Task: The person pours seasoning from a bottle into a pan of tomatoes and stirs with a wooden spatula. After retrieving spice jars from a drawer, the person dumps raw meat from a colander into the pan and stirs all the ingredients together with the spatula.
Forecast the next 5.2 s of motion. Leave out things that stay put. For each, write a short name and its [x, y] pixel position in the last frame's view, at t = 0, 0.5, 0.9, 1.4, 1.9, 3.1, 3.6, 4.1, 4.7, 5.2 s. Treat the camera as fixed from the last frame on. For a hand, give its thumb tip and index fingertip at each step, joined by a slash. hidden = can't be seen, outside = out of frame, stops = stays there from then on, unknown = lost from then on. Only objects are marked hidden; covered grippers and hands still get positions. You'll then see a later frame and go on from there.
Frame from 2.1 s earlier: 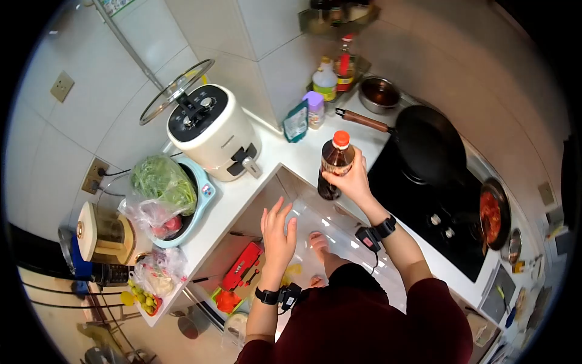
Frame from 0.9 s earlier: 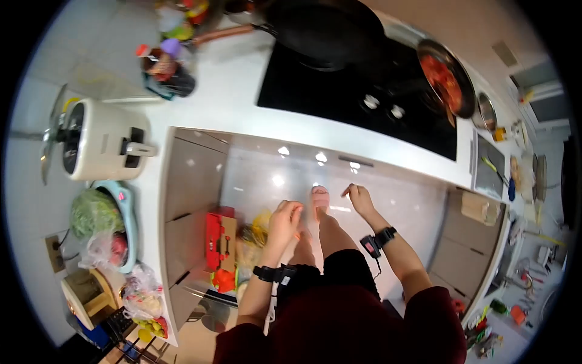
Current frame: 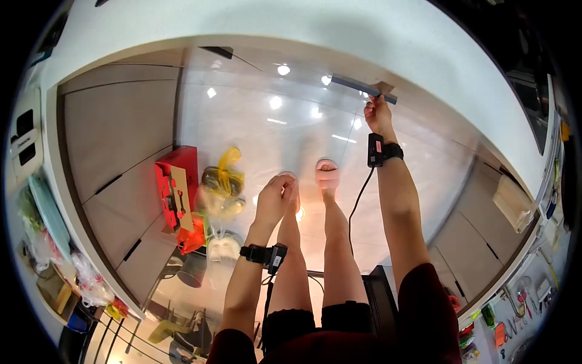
pull-out kitchen drawer: [362, 86] [349, 105] [341, 126] [332, 145] [344, 137] stops
clear plastic jar of bay leaves: hidden hidden [314, 76] [314, 76] [305, 105] outside outside hidden hidden hidden
clear round plastic lid: hidden hidden [314, 74] [314, 74] [305, 104] outside hidden hidden hidden hidden
left hand: [290, 186]/[291, 181] [294, 177]/[294, 170] [289, 167]/[284, 149] [282, 176]/[272, 156] [279, 189]/[269, 166] outside outside/[492, 352] unknown
right hand: [381, 95]/[375, 95] [370, 125]/[367, 129] [361, 158]/[355, 165] [339, 172]/[345, 174] [302, 119]/[304, 94] outside unknown

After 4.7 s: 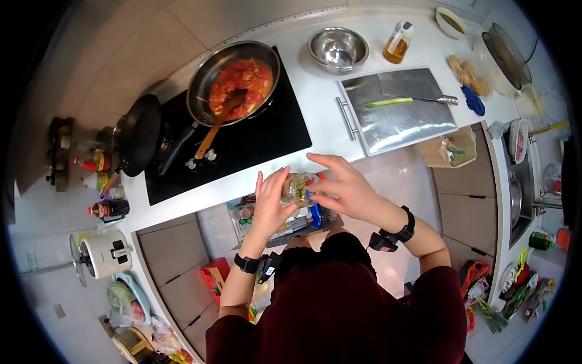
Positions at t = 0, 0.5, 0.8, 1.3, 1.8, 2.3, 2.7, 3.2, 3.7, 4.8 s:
clear plastic jar of bay leaves: [298, 189] [267, 184] [261, 178] [239, 184] [240, 194] [220, 205] [223, 208] [222, 205] [219, 206] [214, 201]
dried bay leaf: hidden [283, 170] [275, 131] [254, 90] stops
left hand: [299, 204]/[290, 168] [277, 202]/[251, 167] [271, 195]/[244, 161] [252, 196]/[223, 164] [251, 204]/[221, 171] [227, 213]/[156, 208] [194, 229]/[198, 181] [206, 233]/[182, 179] [199, 241]/[184, 179] [184, 218]/[202, 183]
right hand: [317, 193]/[316, 185] [288, 176]/[284, 172] [278, 125]/[274, 124] [256, 99]/[254, 95] [239, 207]/[234, 199] [250, 200]/[222, 197] [256, 209]/[233, 208] [237, 226]/[225, 207] [234, 215]/[222, 202] [221, 219]/[201, 205]

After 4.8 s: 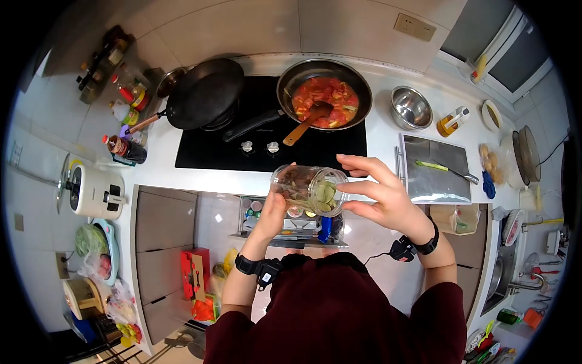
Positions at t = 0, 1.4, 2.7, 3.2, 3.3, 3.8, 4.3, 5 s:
clear plastic jar of bay leaves: [308, 189] [303, 190] [412, 293] [395, 284] [393, 282] [399, 287] [405, 282] [313, 303]
clear round plastic lid: hidden hidden [379, 242] [379, 242] [380, 241] [397, 267] [405, 278] [306, 302]
left hand: [278, 193]/[294, 168] [275, 188]/[300, 190] [382, 260]/[378, 256] [375, 248]/[380, 240] [374, 248]/[381, 240] [393, 271]/[398, 264] [403, 286]/[405, 268] [307, 311]/[303, 292]
right hand: [346, 206]/[342, 186] [360, 121]/[362, 110] [406, 294]/[417, 291] [390, 284]/[400, 282] [388, 282]/[398, 280] [393, 288]/[406, 285] [398, 289]/[410, 275] [309, 313]/[311, 295]

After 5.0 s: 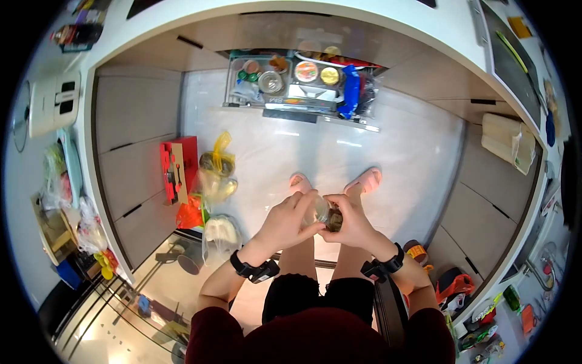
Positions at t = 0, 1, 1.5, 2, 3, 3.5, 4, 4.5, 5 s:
clear plastic jar of bay leaves: [327, 215] [228, 133] [210, 122] [200, 98] [212, 88] [238, 83] stops
clear round plastic lid: [316, 211] [223, 133] [206, 124] [194, 103] [208, 93] [238, 84] stops
white seasoning pouch with blue cap: [246, 91] [246, 91] [246, 91] [246, 91] [213, 91] [205, 83] stops
glass clip-top jar of whole spices: [271, 83] [271, 83] [271, 83] [271, 83] [271, 83] [271, 83] [274, 83] [267, 82] [254, 82]
left hand: [316, 228]/[312, 192] [226, 145]/[220, 122] [210, 132]/[209, 114] [200, 104]/[190, 96] [212, 94]/[203, 85] [241, 93]/[239, 77] [243, 93]/[239, 84] [247, 96]/[244, 88] [228, 108]/[221, 94]
right hand: [319, 232]/[326, 199] [240, 144]/[223, 117] [219, 133]/[203, 105] [246, 103]/[251, 96] [242, 102]/[239, 101] [270, 87]/[273, 74] [271, 89]/[284, 93] [264, 95]/[275, 70] [263, 96]/[260, 71]

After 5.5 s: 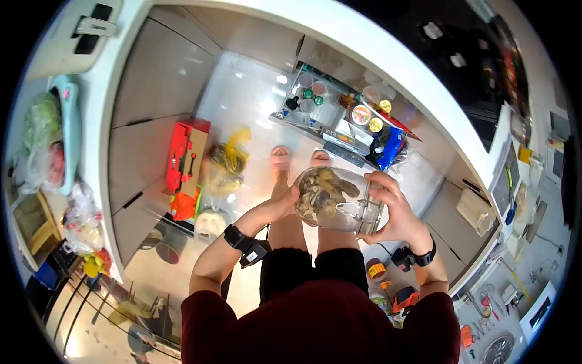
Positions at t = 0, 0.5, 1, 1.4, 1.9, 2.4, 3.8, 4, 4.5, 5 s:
glass clip-top jar of whole spices: [336, 200] [414, 360] outside hidden outside outside [375, 356] [386, 319] outside outside
left hand: [299, 188]/[313, 168] [328, 346]/[348, 197] outside/[436, 297] outside/[430, 283] outside/[393, 253] outside/[416, 232] outside/[438, 305] outside/[457, 243] outside/[453, 305] outside/[465, 311]

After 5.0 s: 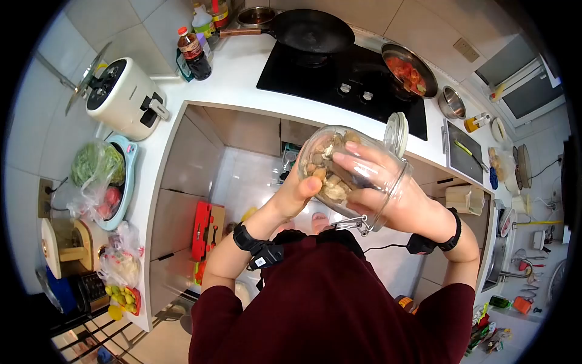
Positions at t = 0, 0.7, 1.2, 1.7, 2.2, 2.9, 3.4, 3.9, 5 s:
glass clip-top jar of whole spices: [351, 175] [354, 177] [342, 167] [335, 154] [352, 133] [364, 140] [372, 144] [365, 139] [356, 132]
small pale spice piece: hidden hidden hidden hidden [424, 111] [417, 80] stops
left hand: [315, 180]/[331, 137] [322, 183]/[333, 139] [311, 171]/[327, 138] [308, 153]/[324, 136] [317, 123]/[338, 122] unknown
right hand: [358, 205]/[349, 194] [345, 202]/[342, 172] [346, 197]/[344, 153] [352, 179]/[351, 145] [435, 105]/[437, 107] [420, 116]/[401, 123] [436, 133]/[410, 116] [365, 171]/[406, 128] [393, 159]/[374, 137]

